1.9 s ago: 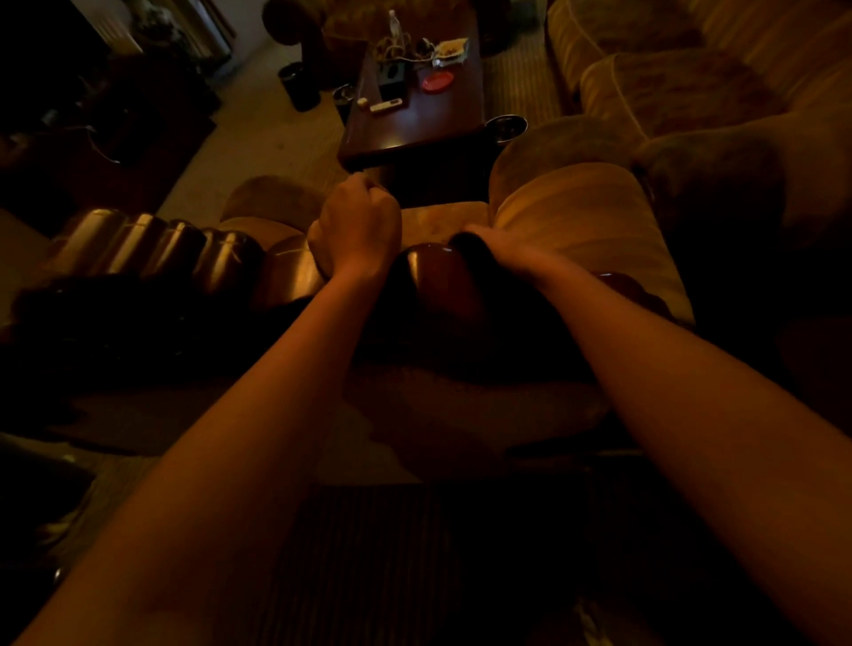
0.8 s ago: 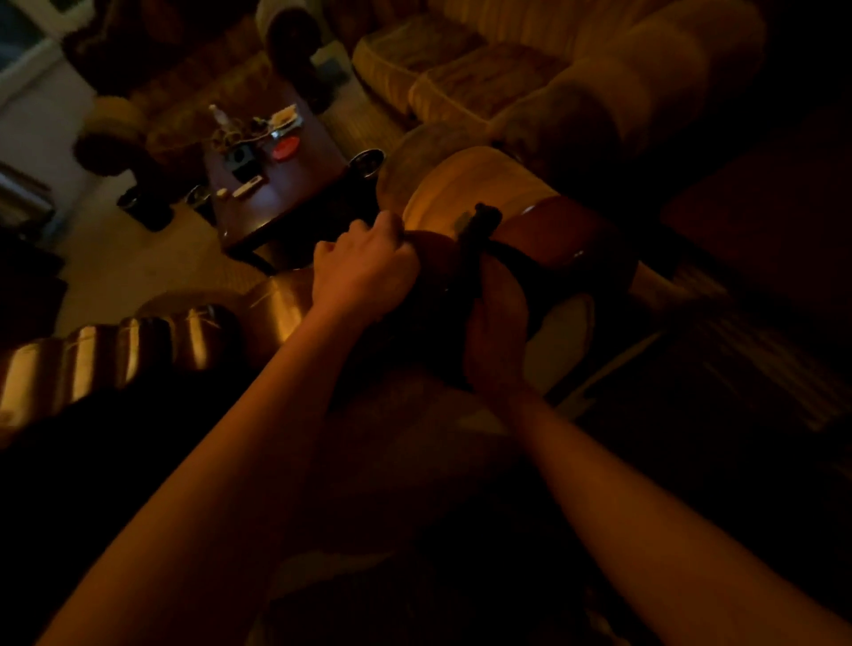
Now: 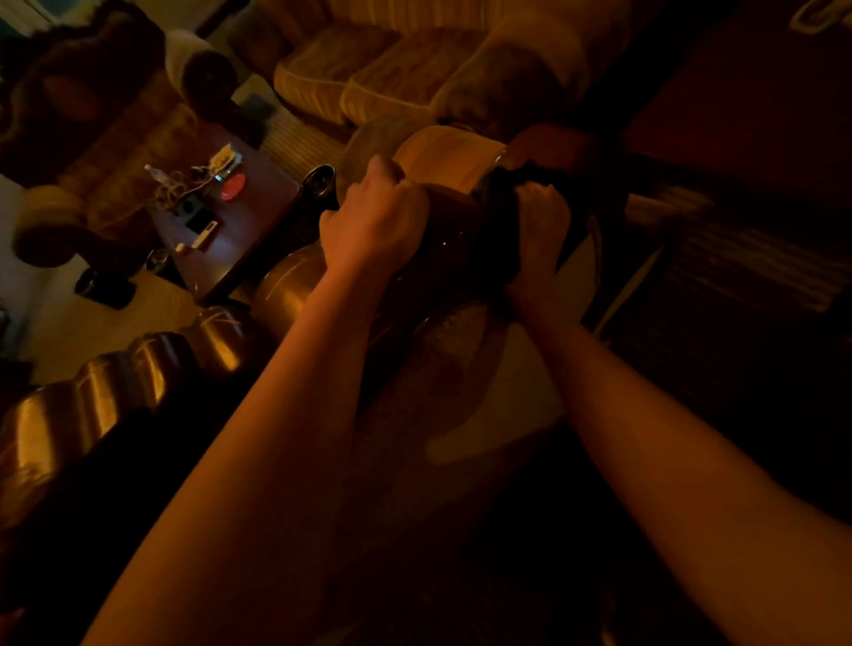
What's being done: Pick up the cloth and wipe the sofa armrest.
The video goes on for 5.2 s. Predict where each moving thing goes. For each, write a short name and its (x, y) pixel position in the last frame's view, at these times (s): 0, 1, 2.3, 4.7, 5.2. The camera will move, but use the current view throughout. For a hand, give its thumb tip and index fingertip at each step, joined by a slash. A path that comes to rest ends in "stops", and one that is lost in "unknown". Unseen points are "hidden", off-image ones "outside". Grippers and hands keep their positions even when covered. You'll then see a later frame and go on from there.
black cloth: (513, 226) (498, 213) (390, 224) hidden (345, 253)
left hand: (403, 183)/(407, 172) (395, 170)/(398, 168) (192, 299)/(200, 318) unknown
right hand: (509, 189)/(496, 215) (429, 239)/(412, 214) (305, 302)/(302, 291) unknown

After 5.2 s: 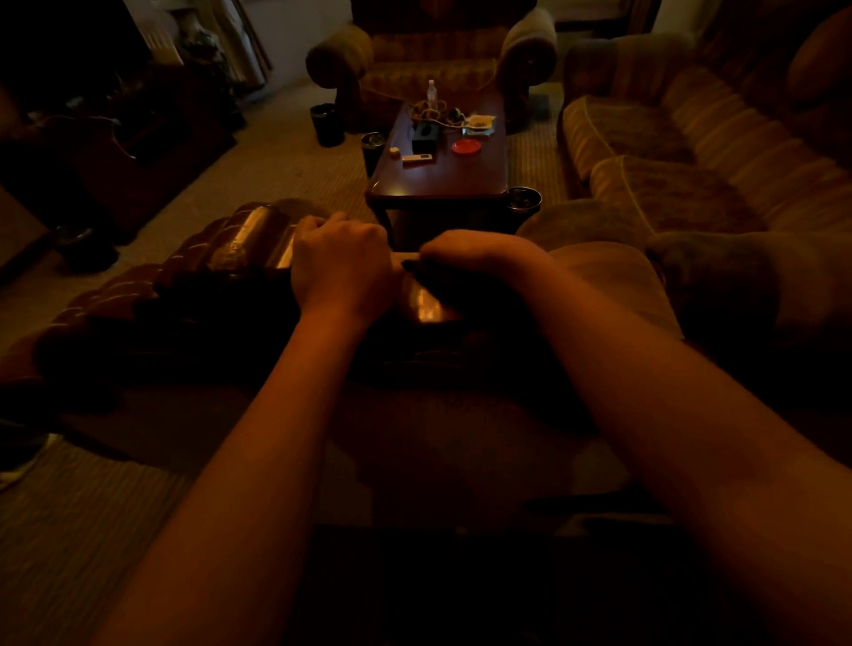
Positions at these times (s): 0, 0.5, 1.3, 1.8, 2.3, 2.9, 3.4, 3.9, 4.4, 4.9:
black cloth: (486, 296) (488, 299) (473, 375) (407, 383) (413, 381) (450, 377) (519, 372) (467, 374) (452, 358) (535, 359)
left hand: (383, 233)/(376, 258) (387, 234)/(378, 261) (407, 278)/(400, 253) (413, 279)/(399, 266) (407, 270)/(401, 267) (399, 275)/(387, 284) (406, 271)/(386, 275) (380, 272)/(385, 258) (392, 266)/(386, 242) (481, 265)/(477, 233)
right hand: (420, 261)/(421, 273) (414, 250)/(414, 274) (427, 329)/(446, 282) (383, 331)/(427, 307) (401, 328)/(447, 326) (466, 326)/(491, 320) (580, 321)/(579, 300) (501, 267)/(500, 271) (454, 251)/(465, 251) (529, 268)/(534, 273)

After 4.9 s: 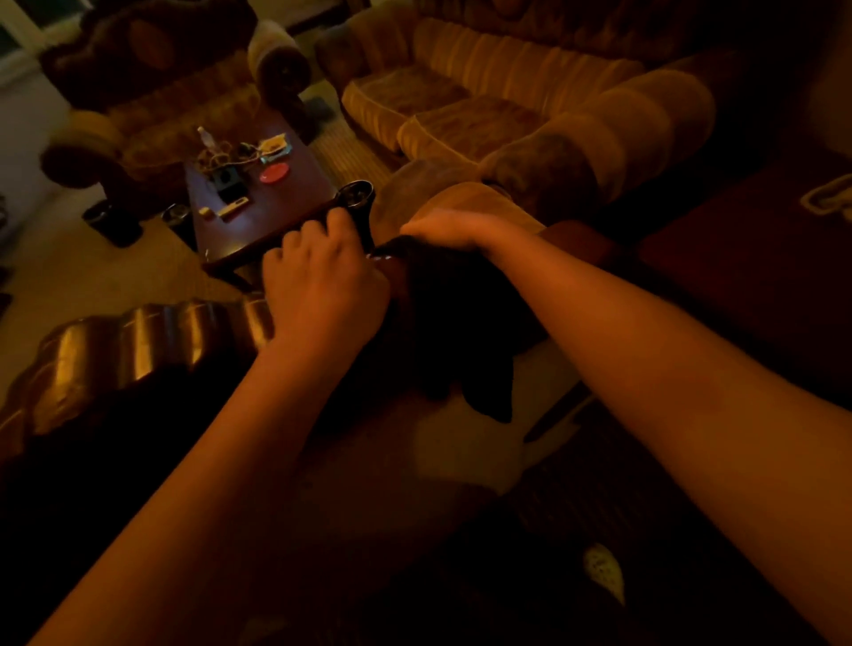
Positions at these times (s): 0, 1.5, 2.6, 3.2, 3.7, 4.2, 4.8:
black cloth: (459, 313) (587, 284) (552, 297) (528, 287) (403, 272) (378, 304) (366, 309)
left hand: (361, 254)/(337, 228) (429, 231)/(421, 236) (423, 199)/(416, 185) (314, 197)/(329, 186) (393, 230)/(373, 233) (315, 231)/(317, 221) (330, 174)/(315, 180)
right hand: (405, 236)/(411, 240) (545, 233)/(541, 242) (532, 231)/(507, 228) (510, 262)/(496, 253) (378, 195)/(366, 170) (364, 172)/(357, 156) (342, 211)/(330, 214)

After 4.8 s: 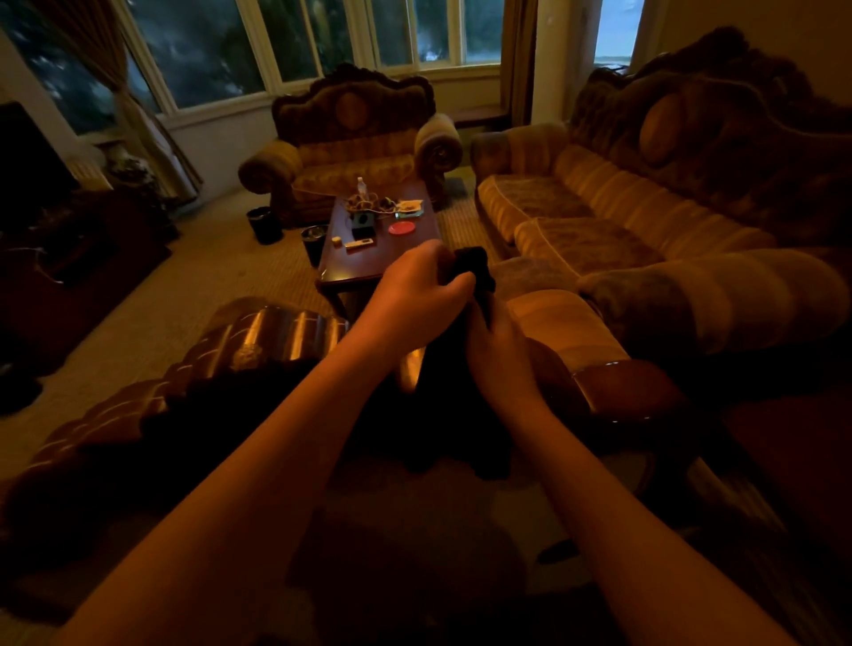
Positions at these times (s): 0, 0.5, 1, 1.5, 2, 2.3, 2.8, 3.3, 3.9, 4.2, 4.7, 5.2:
black cloth: (455, 366) (444, 380) (440, 385) (446, 384) (427, 373) (439, 381) (403, 379) (404, 381) (391, 377) (383, 391) (371, 395) (362, 420)
left hand: (470, 269)/(457, 268) (312, 282)/(307, 288) (317, 295)/(310, 309) (316, 301)/(310, 307) (312, 302)/(307, 309) (312, 297)/(309, 306) (315, 297)/(309, 309) (313, 294)/(305, 305) (312, 298)/(305, 305) (314, 297)/(310, 304) (316, 299)/(311, 310) (307, 307)/(315, 312)
right hand: (465, 292)/(455, 290) (386, 315)/(395, 333) (394, 326)/(400, 343) (403, 328)/(406, 349) (359, 313)/(362, 338) (382, 321)/(388, 337) (360, 356)/(372, 335) (358, 364)/(366, 344) (356, 374)/(361, 343) (370, 320)/(361, 305) (368, 342)/(369, 314) (366, 329)/(367, 310)

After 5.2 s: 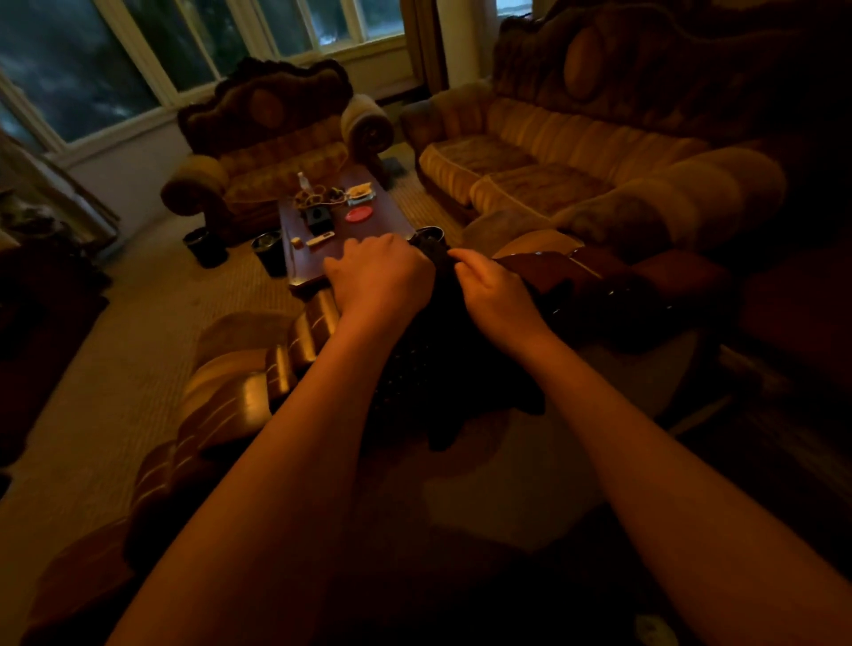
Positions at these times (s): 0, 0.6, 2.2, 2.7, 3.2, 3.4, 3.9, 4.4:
black cloth: (473, 353) (462, 346) (495, 291) (457, 324) (485, 333) (478, 399) (447, 412) (454, 400)
left hand: (398, 254)/(397, 262) (374, 215)/(384, 245) (360, 242)/(365, 255) (411, 213)/(416, 248) (438, 228)/(449, 272) (426, 233)/(446, 271) (422, 229)/(436, 261) (422, 225)/(436, 270)
right hand: (460, 262)/(446, 249) (440, 256)/(431, 241) (428, 253)/(425, 261) (456, 296)/(461, 278) (452, 324)/(465, 295) (426, 361)/(456, 333) (386, 389)/(431, 362) (403, 375)/(446, 350)

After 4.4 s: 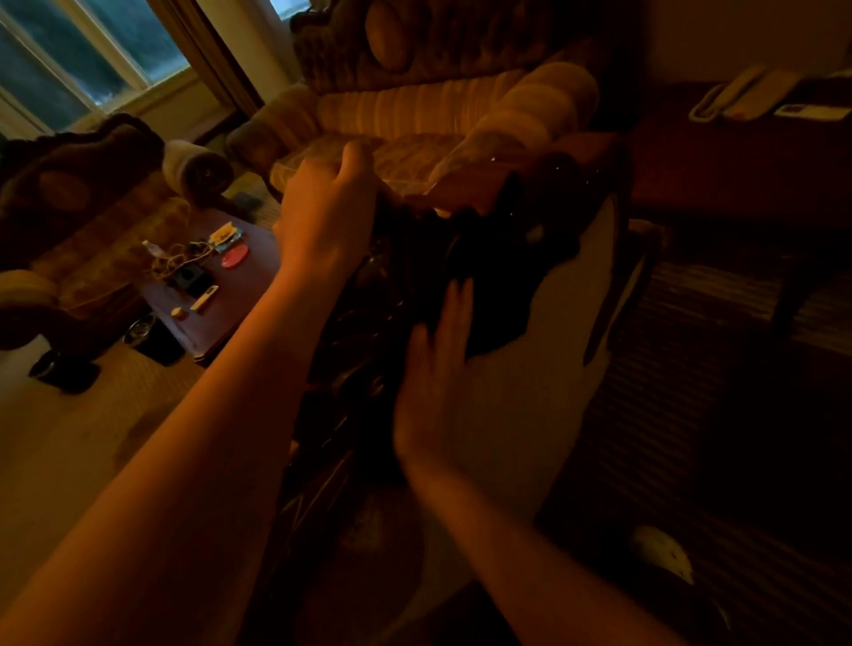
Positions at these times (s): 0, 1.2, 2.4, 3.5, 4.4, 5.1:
black cloth: (479, 320) (450, 303) (371, 330) (342, 316) (311, 413) (306, 408)
left hand: (365, 141)/(397, 194) (353, 125)/(409, 195) (172, 309)/(211, 300) (138, 378)/(170, 360) (121, 415)/(133, 390) (122, 409)/(139, 388)
right hand: (415, 322)/(444, 277) (373, 322)/(393, 268) (287, 348)/(279, 315) (251, 287)/(277, 284) (222, 404)/(244, 388) (236, 409)/(245, 384)

